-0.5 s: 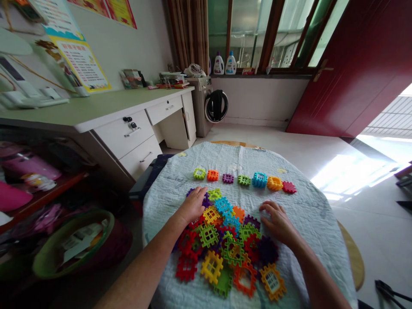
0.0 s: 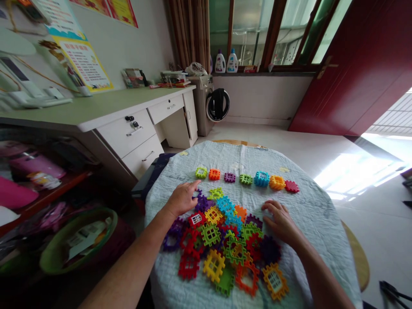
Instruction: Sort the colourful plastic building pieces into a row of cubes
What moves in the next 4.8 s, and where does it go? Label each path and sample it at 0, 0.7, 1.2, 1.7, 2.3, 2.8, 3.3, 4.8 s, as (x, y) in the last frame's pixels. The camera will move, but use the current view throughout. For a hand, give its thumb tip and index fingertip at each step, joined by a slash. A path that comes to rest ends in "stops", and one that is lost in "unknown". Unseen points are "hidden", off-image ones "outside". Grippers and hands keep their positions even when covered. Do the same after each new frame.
dark purple building piece: (197, 193) (202, 201) (195, 193) (196, 194) (185, 176) (189, 170) stops
left hand: (196, 199)/(202, 183) (200, 209)/(203, 199) (190, 197)/(200, 190) (191, 199)/(200, 194) (181, 182)/(187, 175) (185, 175)/(190, 170) (184, 176)/(191, 172) (195, 214)/(196, 209)

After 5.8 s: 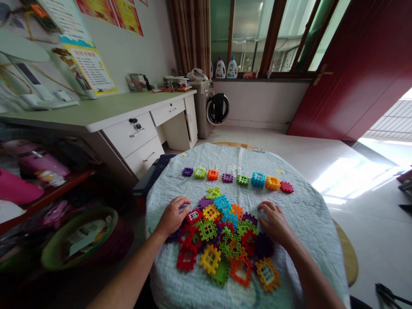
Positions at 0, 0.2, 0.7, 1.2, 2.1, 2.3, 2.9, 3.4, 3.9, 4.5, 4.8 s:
blue window building piece: (223, 204) (223, 204) (223, 204) (220, 197) (226, 203) (217, 194) (214, 194) (215, 193) (249, 201) stops
left hand: (188, 207)/(191, 205) (186, 205)/(190, 205) (218, 207)/(219, 201) (216, 197)/(220, 191) (225, 205)/(224, 203) (215, 192)/(217, 193) (214, 194)/(213, 183) (215, 201)/(215, 190) (249, 208)/(248, 197) (197, 193)/(196, 186) (185, 203)/(184, 198)
right hand: (262, 217)/(257, 210) (262, 216)/(257, 210) (261, 215)/(257, 210) (261, 215)/(257, 210) (261, 215)/(257, 210) (261, 215)/(257, 210) (261, 215)/(257, 210) (261, 215)/(257, 210) (262, 215)/(257, 209) (248, 205)/(246, 191) (251, 205)/(247, 192)

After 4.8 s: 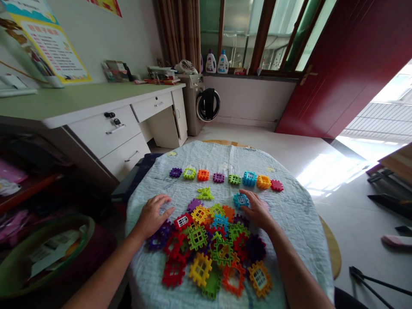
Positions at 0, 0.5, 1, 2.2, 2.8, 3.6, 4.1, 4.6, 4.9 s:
blue window building piece: (241, 201) (240, 202) (241, 204) (251, 175) stops
dark purple building piece: (256, 248) (256, 248) (256, 248) (256, 248) (256, 246) (258, 222) (259, 221) (242, 211) (229, 201)
left hand: (173, 208)/(171, 202) (171, 205)/(171, 205) (169, 206)/(170, 205) (168, 206)/(170, 205) (168, 207)/(170, 206) (167, 207)/(170, 206) (164, 203)/(167, 201) (160, 242)/(168, 222) (157, 253)/(169, 228)
right hand: (243, 206)/(238, 192) (244, 210)/(236, 195) (243, 210)/(238, 197) (252, 180)/(252, 164) (258, 240)/(254, 232) (257, 228)/(256, 222) (261, 230)/(257, 213) (240, 218)/(241, 207) (227, 208)/(227, 199)

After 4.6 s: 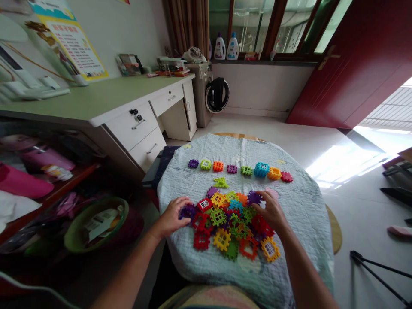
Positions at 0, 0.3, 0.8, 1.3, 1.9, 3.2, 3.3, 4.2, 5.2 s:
dark purple building piece: (255, 197) (243, 189) (210, 184) (207, 184) (209, 184) (195, 163) stops
dark purple frame piece: (188, 213) (189, 215) (186, 211) (190, 213) (190, 213) (190, 213) (190, 213) (189, 212) (194, 193)
left hand: (188, 219)/(192, 204) (186, 227)/(194, 209) (189, 218)/(190, 204) (199, 195)/(206, 184) (204, 188)/(212, 183) (190, 168)/(197, 163) (190, 168)/(197, 162) (184, 217)/(192, 206) (218, 188)/(220, 180)
right hand: (253, 203)/(254, 194) (241, 195)/(241, 187) (211, 190)/(210, 183) (252, 186)/(252, 181) (264, 193)/(265, 188) stops

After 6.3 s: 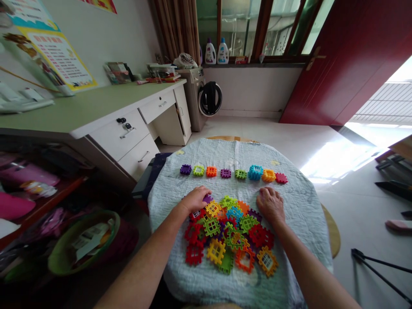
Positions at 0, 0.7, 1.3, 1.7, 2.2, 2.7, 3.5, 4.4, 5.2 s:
light purple solid building piece: (207, 198) (207, 200) (188, 199) (189, 199) (190, 200) (190, 199) (201, 191) (227, 171) (226, 172)
left hand: (205, 202)/(213, 195) (200, 208)/(211, 199) (190, 192)/(190, 188) (187, 198)/(187, 192) (191, 205)/(191, 193) (192, 206)/(192, 193) (203, 197)/(203, 187) (225, 178)/(227, 172) (207, 194)/(213, 188)

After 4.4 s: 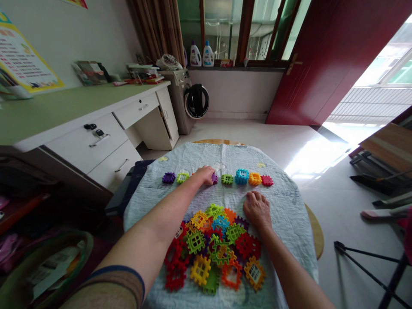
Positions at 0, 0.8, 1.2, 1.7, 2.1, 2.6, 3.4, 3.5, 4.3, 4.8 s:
red piece with white window: (180, 231) (180, 231) (180, 231) (180, 223) (179, 209) (179, 209) (180, 209) (180, 210) (193, 205) (193, 205)
red frame building piece: (174, 253) (174, 253) (174, 253) (174, 253) (174, 253) (170, 248) (179, 207) (180, 208) (193, 203) (193, 203)
left hand: (211, 184)/(213, 178) (191, 204)/(198, 197) (171, 241)/(177, 226) (182, 229)/(182, 218) (182, 225)/(179, 208) (168, 257)/(176, 228) (176, 212)/(179, 205) (182, 215)/(181, 205) (173, 204)/(176, 196) (168, 204)/(170, 197)
right hand: (247, 202)/(247, 196) (247, 201)/(247, 196) (247, 201)/(247, 196) (248, 201)/(248, 196) (247, 201)/(247, 196) (248, 201)/(247, 196) (248, 201)/(248, 196) (248, 201)/(248, 196) (247, 201)/(247, 196) (226, 199)/(225, 194)

